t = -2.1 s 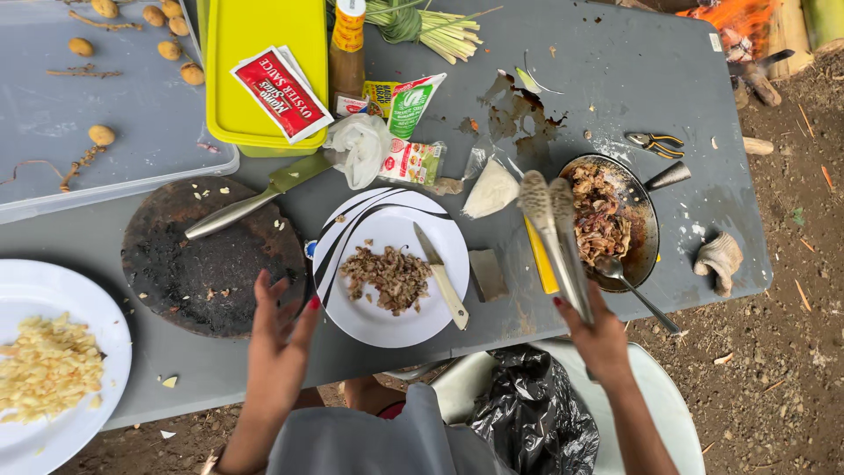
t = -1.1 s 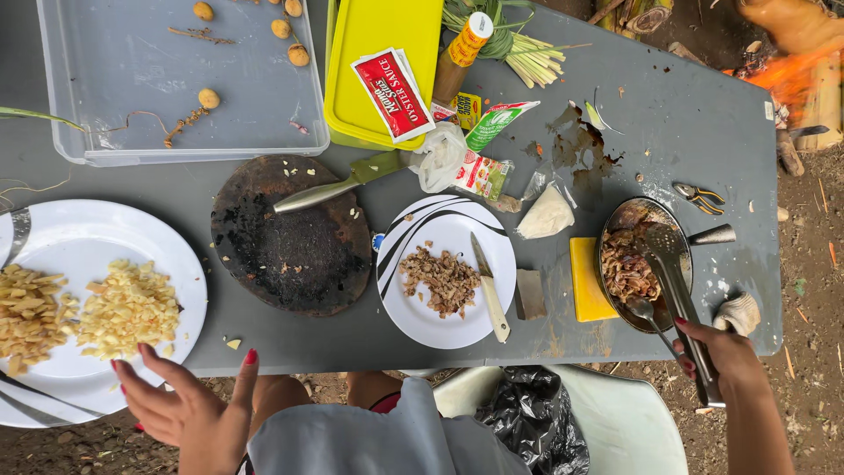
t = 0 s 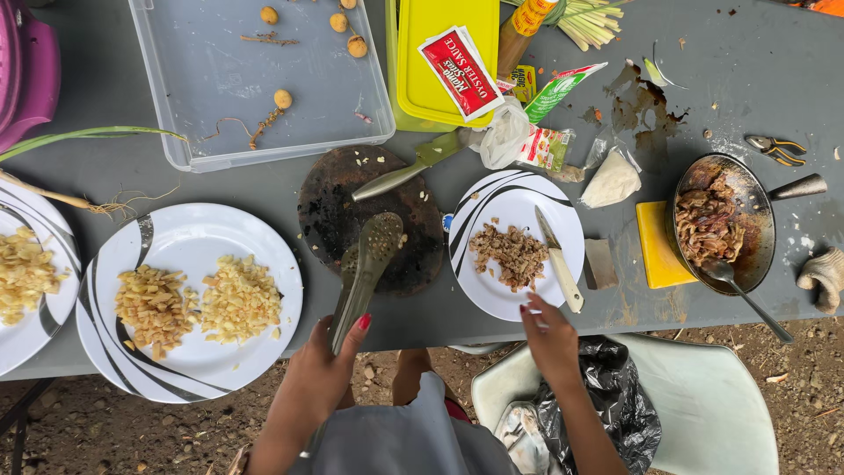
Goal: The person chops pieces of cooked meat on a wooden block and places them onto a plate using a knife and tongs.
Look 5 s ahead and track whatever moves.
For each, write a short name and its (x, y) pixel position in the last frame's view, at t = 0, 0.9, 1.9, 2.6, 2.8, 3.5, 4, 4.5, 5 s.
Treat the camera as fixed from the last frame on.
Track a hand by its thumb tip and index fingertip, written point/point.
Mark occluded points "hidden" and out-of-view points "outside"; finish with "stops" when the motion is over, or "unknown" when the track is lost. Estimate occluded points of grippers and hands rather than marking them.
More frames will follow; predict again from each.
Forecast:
metal tongs: (350, 314) (311, 288) (288, 289) (297, 281) (292, 285) (300, 295) (312, 296) (318, 291) (316, 290)
white-handled knife: (557, 256) (502, 276) (386, 284) (397, 261) (374, 287) (367, 294) (377, 293) (375, 279) (378, 267)
piece of cooked meat: (398, 241) (380, 247) (366, 264) (359, 263) (355, 260) (361, 256) (360, 262) (367, 252) (360, 244)
left hand: (367, 324)/(337, 323) (315, 306)/(306, 275) (266, 313)/(298, 278) (256, 319)/(293, 273) (259, 321)/(285, 270) (289, 322)/(289, 291) (285, 337)/(296, 294) (284, 334)/(303, 291) (286, 325)/(294, 298)
right hand: (523, 314)/(529, 296) (499, 311)/(502, 299) (385, 325)/(403, 292) (393, 300)/(412, 262) (373, 326)/(394, 288) (366, 330)/(382, 292) (371, 328)/(392, 294) (370, 310)/(386, 279) (378, 301)/(393, 268)

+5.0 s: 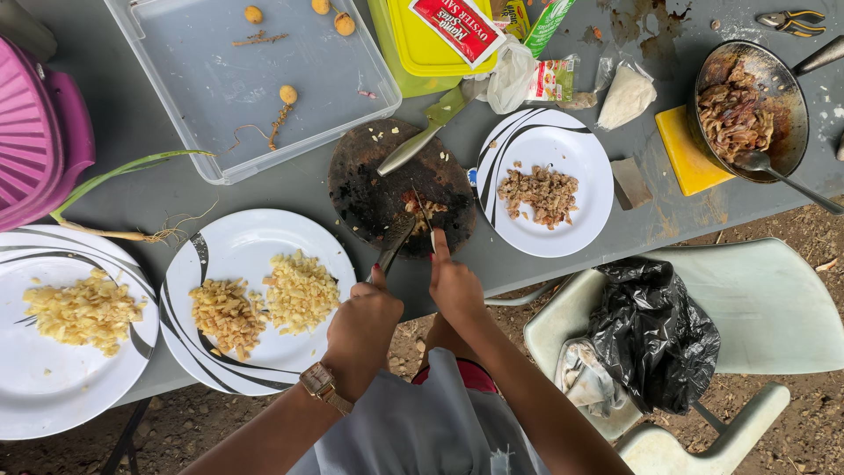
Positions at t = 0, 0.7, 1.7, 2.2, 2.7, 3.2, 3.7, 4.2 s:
metal tongs: (382, 267) (372, 271) (378, 263) (346, 281) (340, 289) (346, 273) (363, 271) (359, 281)
white-handled knife: (431, 232) (428, 232) (424, 235) (433, 223) (414, 235) (410, 236) (417, 238) (411, 219)
left hand: (365, 305)/(365, 279) (383, 293)/(362, 267) (371, 297)/(362, 265) (361, 282)/(360, 282) (349, 291)/(346, 298) (355, 281)/(353, 274) (364, 292)/(354, 271) (364, 296)/(359, 282)
right hand: (437, 265)/(444, 230) (431, 259)/(438, 226) (429, 267)/(435, 235) (433, 248)/(438, 216) (421, 259)/(425, 226) (416, 260)/(422, 228) (422, 264)/(425, 232) (419, 248)/(420, 218)

